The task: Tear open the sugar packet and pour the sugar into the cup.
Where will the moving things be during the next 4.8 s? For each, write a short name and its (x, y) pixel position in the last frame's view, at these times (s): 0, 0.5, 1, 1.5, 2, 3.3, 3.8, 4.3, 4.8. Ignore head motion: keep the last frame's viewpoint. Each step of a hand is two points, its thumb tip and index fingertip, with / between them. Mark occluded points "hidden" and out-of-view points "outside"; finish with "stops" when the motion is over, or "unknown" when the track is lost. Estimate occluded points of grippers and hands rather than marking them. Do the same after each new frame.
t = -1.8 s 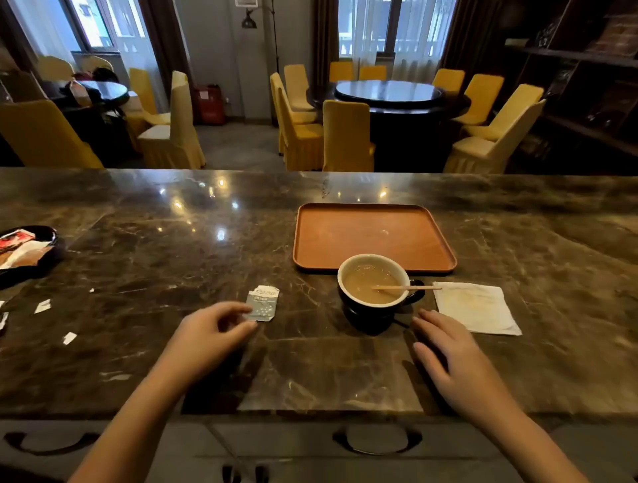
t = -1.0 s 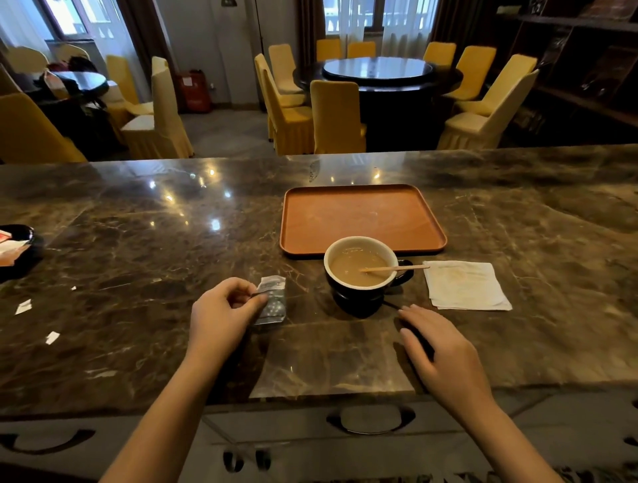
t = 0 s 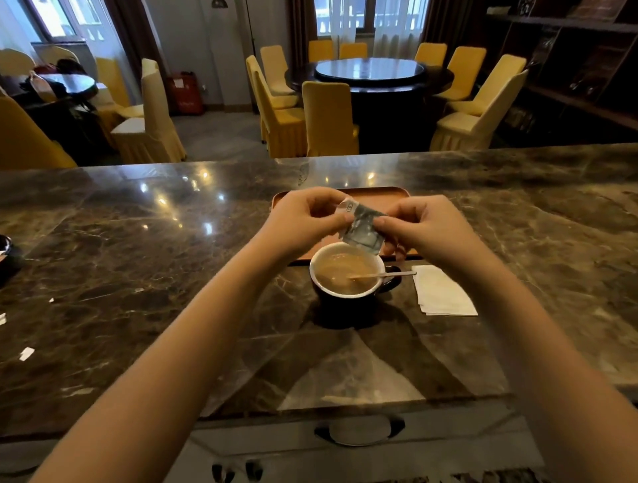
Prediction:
gray and white sugar packet: (363, 227) (357, 234) (349, 227) (353, 227) (351, 228) (346, 231) (347, 233) (357, 215) (360, 163)
left hand: (351, 215)/(355, 207) (348, 229)/(351, 226) (341, 227)/(342, 230) (343, 229)/(343, 233) (342, 231)/(342, 231) (343, 238)/(335, 239) (344, 237)/(336, 239) (343, 209)/(344, 198) (352, 178)/(354, 172)
right hand: (373, 221)/(372, 229) (359, 221)/(361, 226) (352, 230)/(350, 234) (358, 229)/(358, 234) (360, 230)/(356, 228) (355, 231)/(353, 227) (357, 230)/(353, 228) (365, 221)/(364, 225) (354, 191)/(349, 188)

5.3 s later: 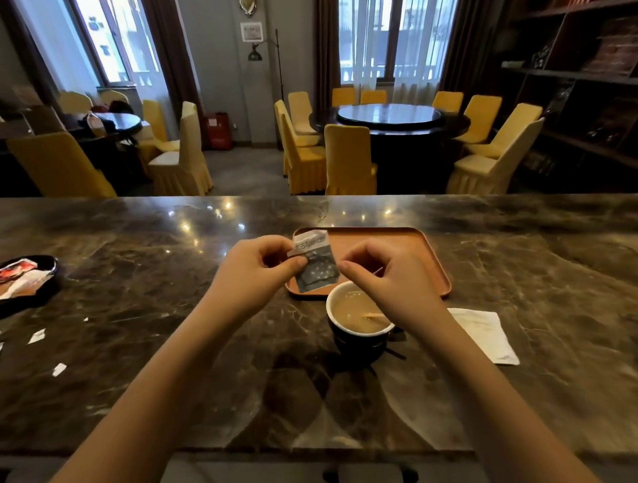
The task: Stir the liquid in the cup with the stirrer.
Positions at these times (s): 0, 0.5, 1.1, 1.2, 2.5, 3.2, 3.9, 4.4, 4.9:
gray and white sugar packet: (315, 260) (259, 339) stops
wooden stirrer: (379, 316) (379, 316) (374, 304) (372, 303) (398, 298) (394, 293) (398, 296) (389, 306) (387, 309)
left hand: (306, 258)/(311, 258) (254, 335)/(254, 338) (249, 320)/(244, 302) (262, 317)/(257, 296) (331, 373)/(313, 326) stops
right hand: (338, 261)/(338, 262) (398, 307)/(409, 296) (381, 289)/(371, 293) (380, 288)/(367, 295) (403, 276)/(393, 289) (398, 275)/(387, 286) (405, 272)/(396, 288) (391, 290)/(380, 301) (389, 293)/(378, 304)

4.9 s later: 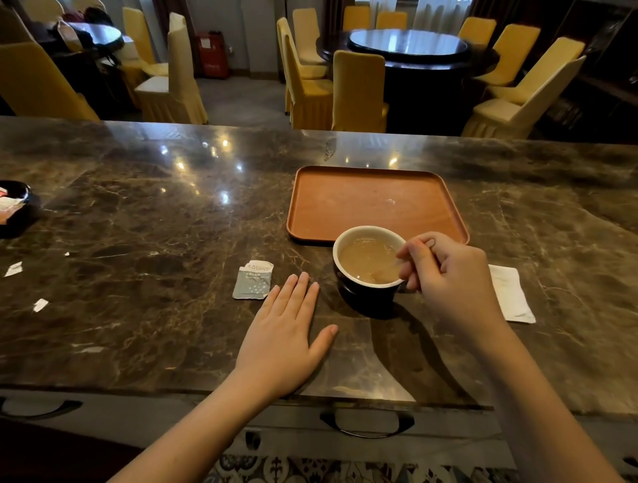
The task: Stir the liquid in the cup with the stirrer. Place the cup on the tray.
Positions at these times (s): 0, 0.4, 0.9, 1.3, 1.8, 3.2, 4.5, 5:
wooden stirrer: (404, 259) (434, 241) (432, 245) (434, 250) (457, 261) (487, 307) (484, 327) (484, 327)
left hand: (335, 322)/(316, 271) (335, 323)/(316, 271) (335, 322)/(316, 271) (334, 321)/(316, 271) (335, 321)/(317, 271) (335, 322)/(317, 271) (344, 307)/(322, 260) (343, 308)/(322, 260)
right hand: (408, 241)/(394, 253) (460, 229)/(440, 234) (454, 239)/(435, 244) (456, 244)/(439, 245) (493, 265)/(466, 253) (500, 311)/(506, 321) (415, 255)/(407, 271) (418, 253)/(419, 276)

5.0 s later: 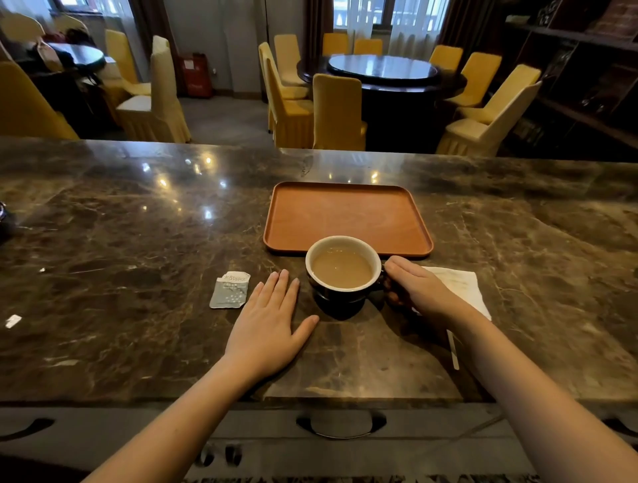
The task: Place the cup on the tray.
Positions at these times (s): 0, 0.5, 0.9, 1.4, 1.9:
black cup with white interior: (343, 271) (355, 232) (356, 203) (349, 200) (345, 199)
right hand: (384, 260)/(385, 281) (393, 228)/(396, 247) (391, 199)/(391, 217) (380, 195)/(375, 205) (374, 195)/(373, 209)

